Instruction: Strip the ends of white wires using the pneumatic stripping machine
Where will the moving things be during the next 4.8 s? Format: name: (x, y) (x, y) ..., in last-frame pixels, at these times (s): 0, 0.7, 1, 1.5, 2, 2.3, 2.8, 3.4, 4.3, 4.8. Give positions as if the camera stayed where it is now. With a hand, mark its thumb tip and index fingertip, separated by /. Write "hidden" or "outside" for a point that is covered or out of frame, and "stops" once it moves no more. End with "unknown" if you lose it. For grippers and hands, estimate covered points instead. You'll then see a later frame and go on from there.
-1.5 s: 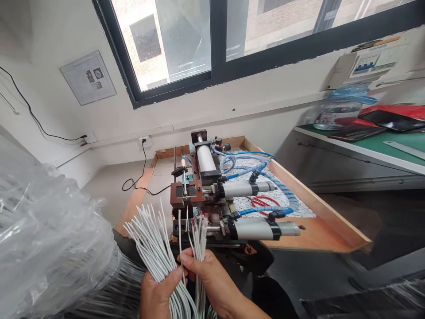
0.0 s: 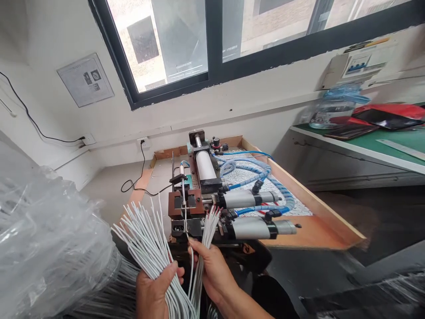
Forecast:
large bundle of white wires: (153, 253) (152, 256) (150, 254) (147, 271) (151, 278) (158, 269) (156, 251) (156, 252) (156, 254) (156, 256)
bunch of red-tipped white wires: (205, 246) (207, 250) (205, 244) (211, 282) outside hidden hidden hidden hidden hidden
bunch of red-tipped white wires: hidden hidden hidden hidden hidden (180, 268) (193, 246) (191, 245) (207, 250) (214, 264)
left hand: (178, 261)/(171, 259) (174, 261)/(169, 256) (173, 260)/(168, 253) (171, 278)/(167, 272) (177, 294)/(174, 291) (181, 286)/(178, 281) (174, 258)/(173, 259) (179, 261)/(176, 259) (180, 264)/(174, 261) (178, 265)/(175, 265)
right hand: (190, 237)/(192, 249) (190, 241)/(190, 249) (187, 236)/(189, 246) (190, 278)/(184, 284) (264, 264)/(262, 253) (180, 272)/(177, 283) (192, 243)/(188, 250) (185, 242)/(180, 248) (189, 244)/(187, 253) (191, 258)/(186, 266)

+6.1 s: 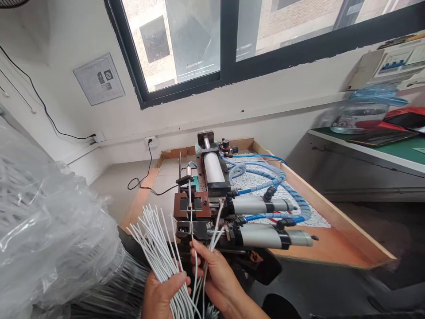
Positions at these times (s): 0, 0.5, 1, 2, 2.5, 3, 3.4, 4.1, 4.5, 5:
bunch of red-tipped white wires: (212, 246) (215, 253) (205, 252) (213, 258) (209, 247) (212, 253) (206, 257) (202, 256) (211, 255) (213, 256)
right hand: (193, 240)/(191, 247) (195, 247)/(193, 259) (186, 249)/(183, 257) (191, 250)/(190, 257) (192, 239)/(189, 246) (193, 246)/(193, 256) (187, 254)/(187, 263) (186, 255)/(184, 264) (193, 249)/(192, 258) (191, 249)/(190, 255)

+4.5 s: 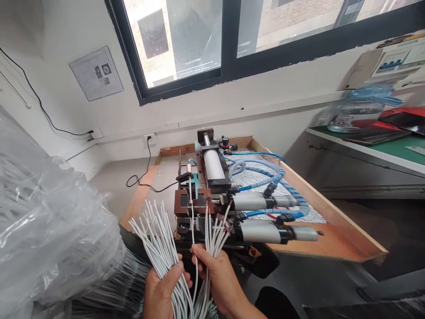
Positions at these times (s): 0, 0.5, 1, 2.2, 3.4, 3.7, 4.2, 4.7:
bunch of red-tipped white wires: (212, 250) (214, 251) (207, 244) (216, 256) (214, 250) (212, 255) (216, 250) (222, 256)
left hand: (182, 261)/(180, 258) (182, 261)/(181, 260) (185, 259)/(182, 257) (179, 260)/(181, 259) (185, 263)/(181, 263) (187, 265)/(186, 270) (185, 262)/(183, 264) (184, 262)/(181, 263)
right hand: (193, 244)/(193, 253) (192, 245)/(191, 250) (189, 239)/(186, 244) (195, 248)/(194, 254) (192, 245)/(193, 251) (191, 252)/(191, 259) (195, 244)/(195, 253) (200, 250)/(199, 258)

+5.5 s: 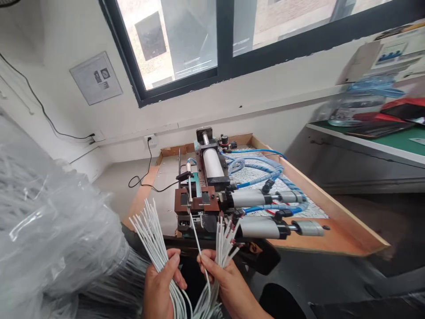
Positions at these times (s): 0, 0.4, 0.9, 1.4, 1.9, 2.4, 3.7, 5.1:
large bundle of white wires: (157, 248) (149, 251) (145, 255) (154, 250) (154, 247) (159, 251) (156, 246) (160, 263)
bunch of red-tipped white wires: (222, 257) (223, 303) (229, 300) (218, 249) (214, 245) (217, 250) (212, 241) outside
left hand: (177, 253)/(179, 251) (168, 256)/(174, 256) (160, 256)/(170, 258) (172, 253)/(173, 251) (177, 253)/(173, 254) (176, 255)/(180, 255) (175, 250)/(179, 253) (178, 275)/(185, 271)
right hand: (202, 254)/(199, 262) (199, 307)/outside (206, 303)/outside (199, 246)/(196, 254) (195, 242)/(193, 247) (195, 244)/(194, 249) (195, 234)/(196, 245) outside

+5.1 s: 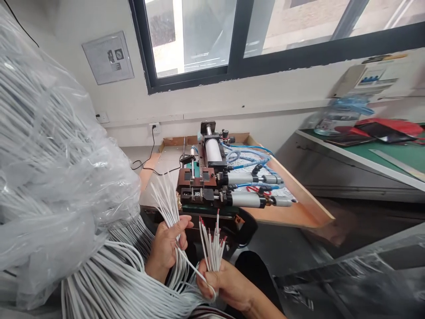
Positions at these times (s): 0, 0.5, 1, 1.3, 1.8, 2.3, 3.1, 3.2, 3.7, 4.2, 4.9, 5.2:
large bundle of white wires: (171, 213) (172, 211) (169, 208) (181, 214) (165, 204) (169, 198) (169, 207) (168, 207) (169, 209) (168, 208) (169, 213) (167, 212)
bunch of red-tipped white wires: (213, 261) (219, 259) (252, 259) hidden hidden hidden hidden hidden hidden hidden hidden hidden
small bunch of red-tipped white wires: hidden hidden hidden (200, 212) (195, 207) (197, 199) (207, 206) (208, 206) (203, 203) (208, 210) (206, 210) (213, 218)
left hand: (185, 219)/(189, 219) (190, 221)/(191, 228) (182, 219)/(183, 209) (196, 223)/(193, 221) (182, 209)/(180, 209) (185, 202)/(183, 204) (186, 212)/(185, 216) (186, 212)/(185, 215) (192, 220)/(183, 223) (177, 210)/(179, 212) (187, 217)/(184, 220) (184, 214)/(181, 217)
right hand: (207, 274)/(204, 282) (212, 275)/(206, 281) (265, 222)/(263, 211) (203, 216)/(199, 224) (195, 205)/(190, 209) (197, 197)/(196, 204) (196, 199)/(190, 205) (196, 199)/(191, 205) (193, 196)/(187, 203) (194, 202)/(190, 211) (193, 204)/(189, 212) (197, 211)/(194, 220)

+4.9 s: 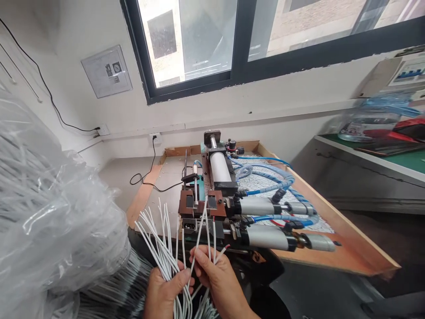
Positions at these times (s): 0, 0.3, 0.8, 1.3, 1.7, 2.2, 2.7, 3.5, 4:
large bundle of white wires: (165, 259) (162, 257) (163, 255) (163, 254) (161, 249) (161, 244) (163, 241) (161, 248) (163, 252)
small bunch of red-tipped white wires: (212, 259) (223, 271) (221, 266) (207, 269) (219, 257) (213, 248) (217, 251) (212, 248) (219, 254)
left hand: (188, 267)/(184, 269) (184, 262)/(181, 263) (184, 260)/(181, 263) (184, 260)/(182, 257) (175, 250)/(181, 251) (182, 248)/(180, 248) (179, 244)/(183, 248) (184, 255)/(183, 257) (181, 258)/(185, 261)
right hand: (195, 250)/(190, 258) (201, 259)/(198, 270) (200, 255)/(197, 268) (188, 270)/(186, 273) (200, 248)/(199, 258) (198, 242)/(195, 251) (202, 243)/(198, 256) (199, 240)/(193, 250) (201, 243)/(198, 251)

